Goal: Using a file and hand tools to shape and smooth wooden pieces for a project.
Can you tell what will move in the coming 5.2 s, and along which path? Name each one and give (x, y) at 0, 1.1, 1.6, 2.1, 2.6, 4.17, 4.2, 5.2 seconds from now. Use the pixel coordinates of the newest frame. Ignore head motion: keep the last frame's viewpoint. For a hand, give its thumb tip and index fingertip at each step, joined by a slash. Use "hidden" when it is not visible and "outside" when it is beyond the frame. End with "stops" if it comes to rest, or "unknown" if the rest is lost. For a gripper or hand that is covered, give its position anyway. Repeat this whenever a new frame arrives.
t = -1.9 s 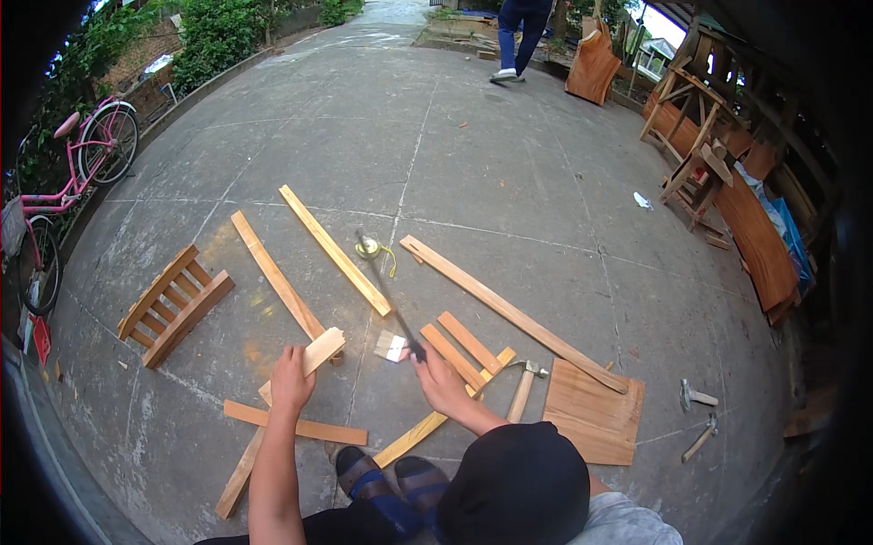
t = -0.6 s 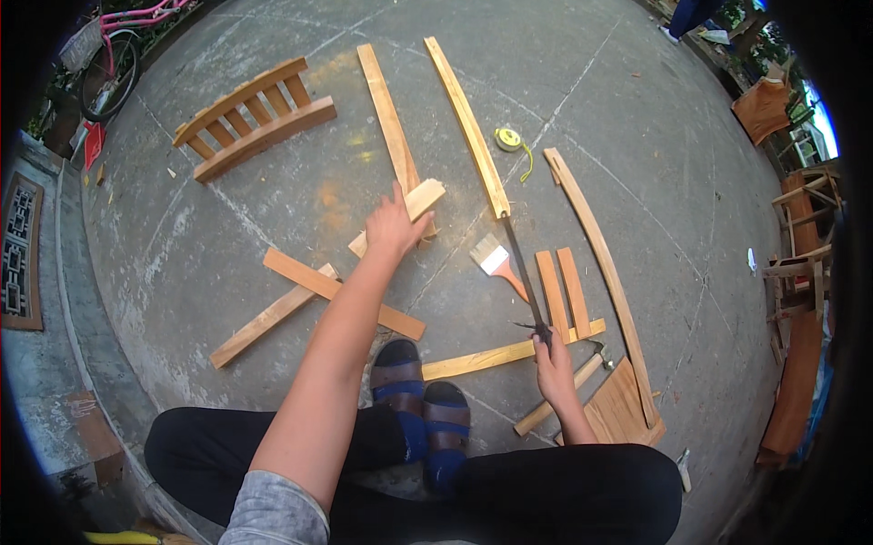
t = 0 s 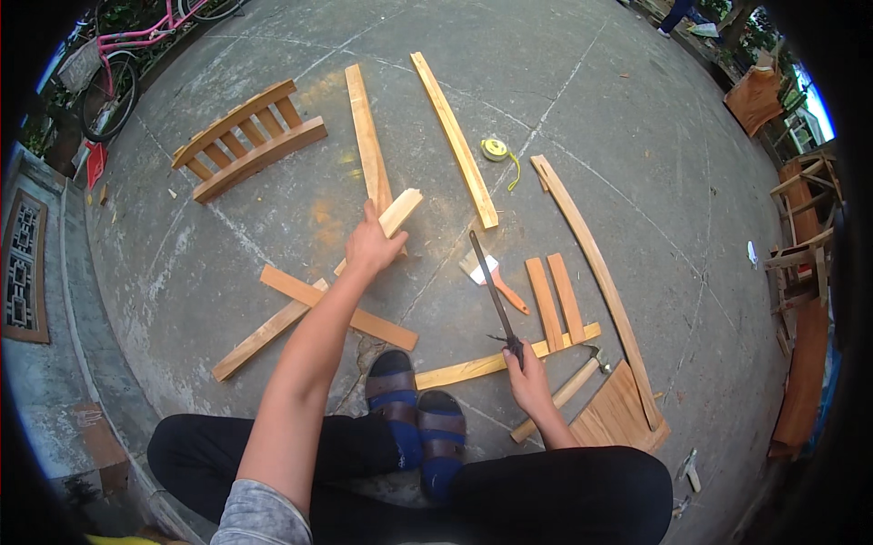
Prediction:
black-handled hand saw: (498, 302) (521, 298) (510, 290) (523, 317) (514, 250) (492, 236) (500, 239) (467, 274)
short pale wooden slat: (379, 232) (453, 299) (399, 268) (399, 287) (360, 316) (384, 266) (389, 267) (403, 263)
long wooden chair leg: (368, 150) (428, 216) (415, 226) (404, 243) (338, 282) (326, 266) stops
left hand: (408, 236)/(370, 202) (483, 313)/(463, 296) (416, 235)/(417, 241) (420, 257)/(420, 274) (353, 276)/(370, 284) (419, 272)/(401, 244) (418, 271)/(401, 242) (440, 274)/(424, 237)
right hand: (513, 351)/(513, 347) (491, 333)/(499, 333) (473, 340)/(494, 338) (497, 362)/(511, 346) (481, 290)/(491, 280) (483, 281)/(494, 277) (488, 286)/(497, 282) (485, 322)/(489, 316)

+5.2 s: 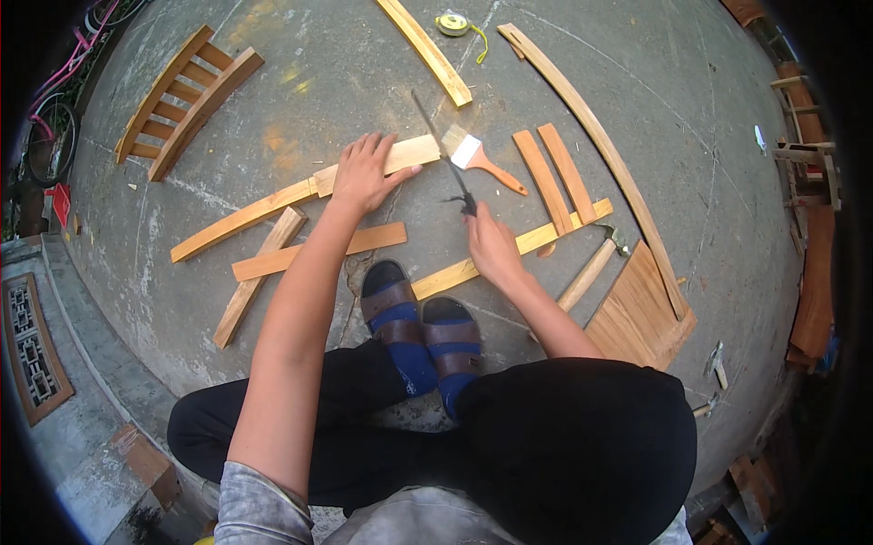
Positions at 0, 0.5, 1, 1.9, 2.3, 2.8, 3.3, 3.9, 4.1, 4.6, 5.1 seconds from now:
black-handled hand saw: (449, 161) (457, 167) (447, 157) (471, 132) (462, 162) (526, 151) (453, 184) (445, 186) (444, 181) (439, 177) (422, 136)
short pale wooden slat: (377, 165) (377, 162) (375, 163) (364, 155) (367, 153) (382, 158) (375, 163) (371, 165) (369, 162) (368, 166) (337, 138)
left hand: (419, 168)/(395, 132) (419, 168)/(393, 130) (417, 166)/(390, 135) (394, 157)/(388, 134) (400, 166)/(400, 137) (417, 162)/(400, 131) (409, 166)/(386, 140) (406, 165)/(384, 140) (406, 163)/(383, 139) (401, 164)/(383, 140) (380, 131)/(359, 116)
right hand: (481, 211)/(485, 204) (470, 211)/(478, 206) (465, 212)/(473, 208) (487, 216)/(486, 202) (482, 231)/(484, 225) (501, 231)/(503, 216) (475, 244)/(481, 237) (462, 246)/(471, 239) (463, 240)/(468, 233) (463, 236)/(468, 229) (461, 198)/(458, 189)

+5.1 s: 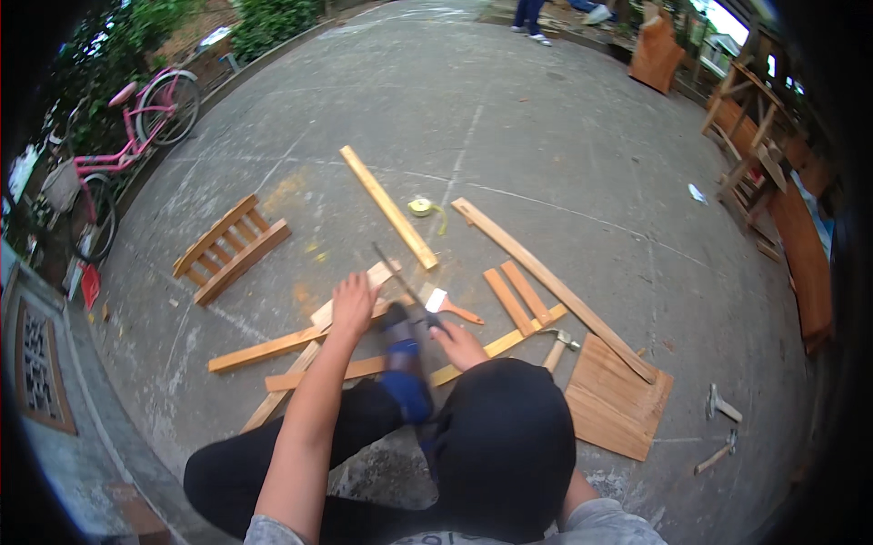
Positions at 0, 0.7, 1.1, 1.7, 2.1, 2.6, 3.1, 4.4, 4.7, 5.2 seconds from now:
black-handled hand saw: (411, 290) (443, 326) (444, 326) (473, 325) (464, 321) (456, 335) stops
short pale wooden slat: (355, 293) (377, 317) (376, 317) (377, 319) (379, 319) stops
left hand: (384, 289)/(369, 279) (401, 317)/(388, 297) (400, 316)/(389, 297) (396, 322)/(388, 300) (393, 328)/(391, 301) (409, 324)/(397, 300) stops
right hand: (439, 329)/(439, 326) (464, 366)/(466, 366) (461, 366)/(470, 356) (480, 369)/(480, 369) (478, 368)/(478, 366) (475, 372)/(479, 366) (471, 375)/(473, 373) (476, 378)/(479, 370) (478, 377)/(482, 368) (472, 383)/(476, 362)

